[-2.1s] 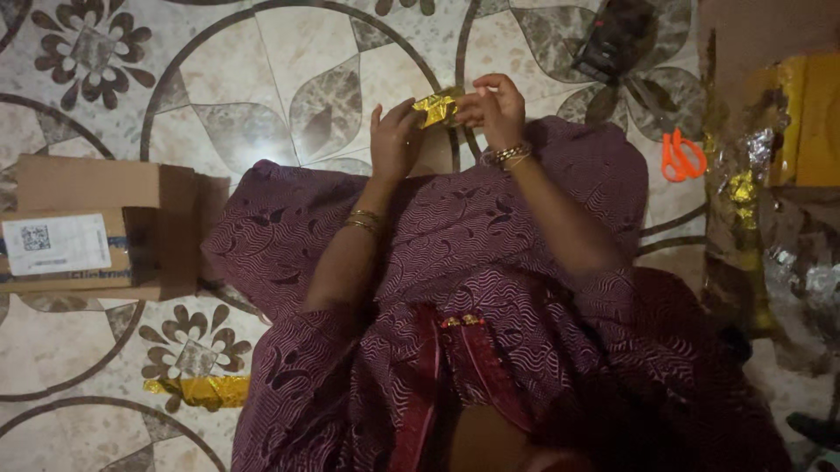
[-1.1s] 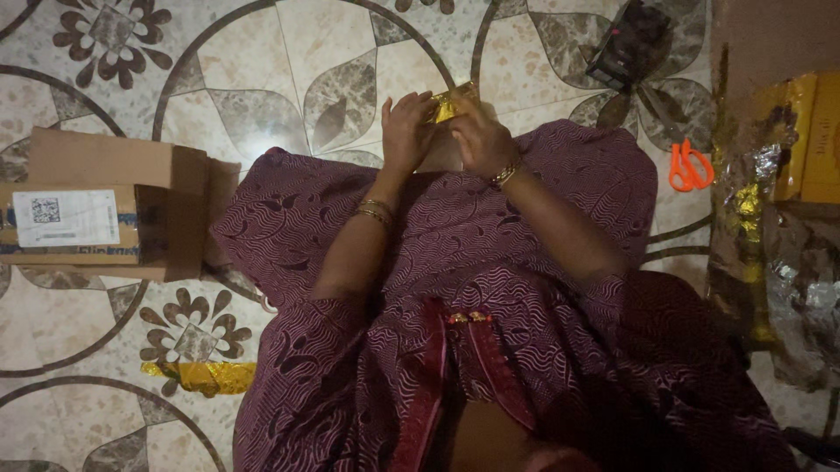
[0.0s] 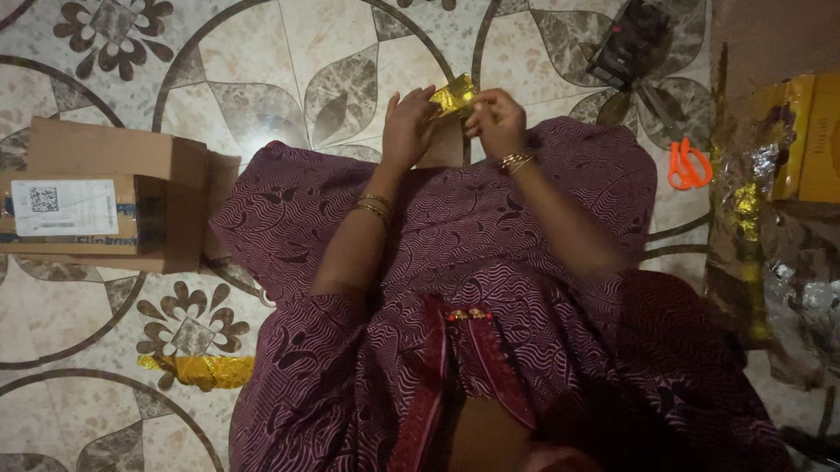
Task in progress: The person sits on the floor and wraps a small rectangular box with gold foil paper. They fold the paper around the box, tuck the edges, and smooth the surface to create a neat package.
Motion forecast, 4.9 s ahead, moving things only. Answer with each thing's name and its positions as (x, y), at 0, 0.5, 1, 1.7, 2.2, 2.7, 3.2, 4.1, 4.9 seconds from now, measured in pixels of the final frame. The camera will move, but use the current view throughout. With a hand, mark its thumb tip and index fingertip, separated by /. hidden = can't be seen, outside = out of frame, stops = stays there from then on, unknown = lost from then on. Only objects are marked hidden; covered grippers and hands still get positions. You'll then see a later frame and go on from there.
small gold foil-wrapped box: (448, 100) (447, 102) (448, 98) (442, 105) (440, 114) (446, 109) (445, 105) (454, 116) (453, 114)
left hand: (436, 122)/(437, 108) (440, 124)/(441, 109) (438, 121)/(438, 109) (437, 122)/(424, 83) (438, 128)/(433, 94) (441, 128)/(435, 96) (447, 130)/(424, 102) (432, 114)/(436, 134) (435, 112)/(416, 91)
right hand: (476, 104)/(471, 102) (456, 105)/(454, 94) (455, 120)/(447, 107) (436, 134)/(439, 93) (438, 140)/(439, 94) (457, 161)/(449, 110) (470, 137)/(497, 86) (486, 122)/(479, 83) (451, 131)/(472, 85)

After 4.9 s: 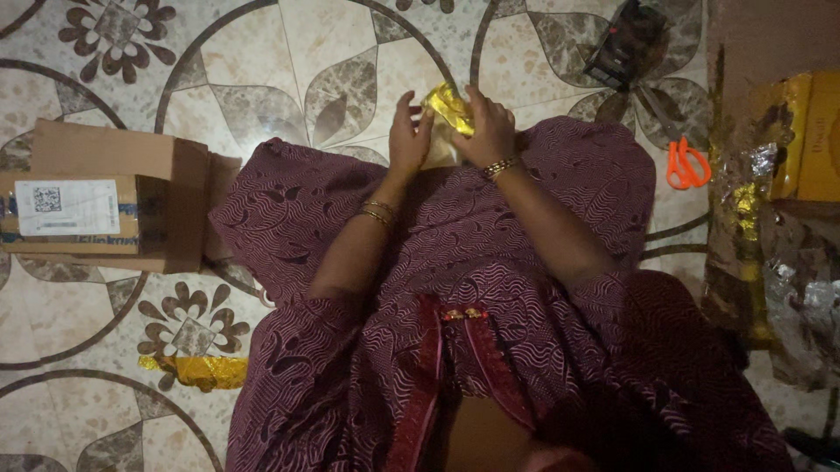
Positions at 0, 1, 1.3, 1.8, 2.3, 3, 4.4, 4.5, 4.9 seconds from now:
left hand: (433, 109)/(413, 89) (423, 101)/(412, 91) (423, 108)/(411, 90) (435, 120)/(418, 91) (431, 121)/(415, 92) (448, 136)/(433, 91) (439, 125)/(423, 96) stops
right hand: (448, 129)/(470, 83) (446, 147)/(453, 90) (443, 145)/(455, 97) (447, 145)/(456, 105) (459, 112)/(461, 105) (455, 139)/(448, 107) (449, 137)/(452, 88) (448, 134)/(461, 80) (446, 136)/(447, 91)

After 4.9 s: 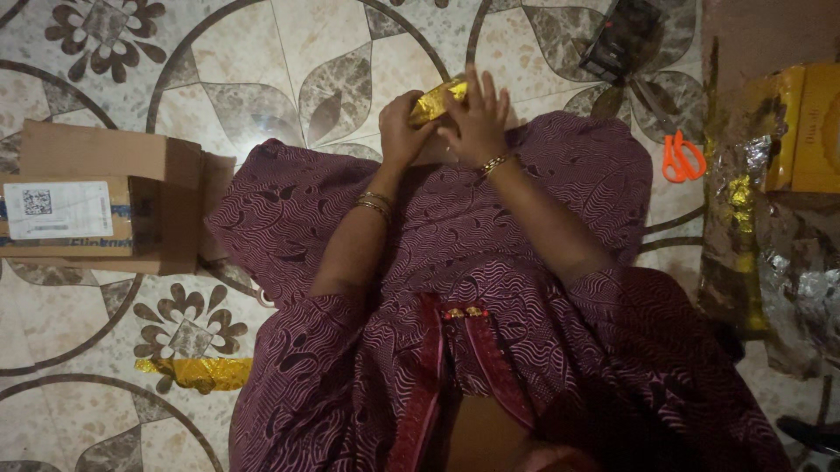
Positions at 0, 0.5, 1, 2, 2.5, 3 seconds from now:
left hand: (436, 124)/(420, 92) (437, 129)/(429, 100) (437, 129)/(428, 98) (419, 111)/(416, 92) (416, 105)/(406, 93) (442, 121)/(431, 91)
right hand: (442, 133)/(442, 87) (473, 92)/(488, 70) (464, 106)/(478, 68) (458, 106)/(458, 90) (477, 93)/(480, 80) (460, 111)/(462, 88)

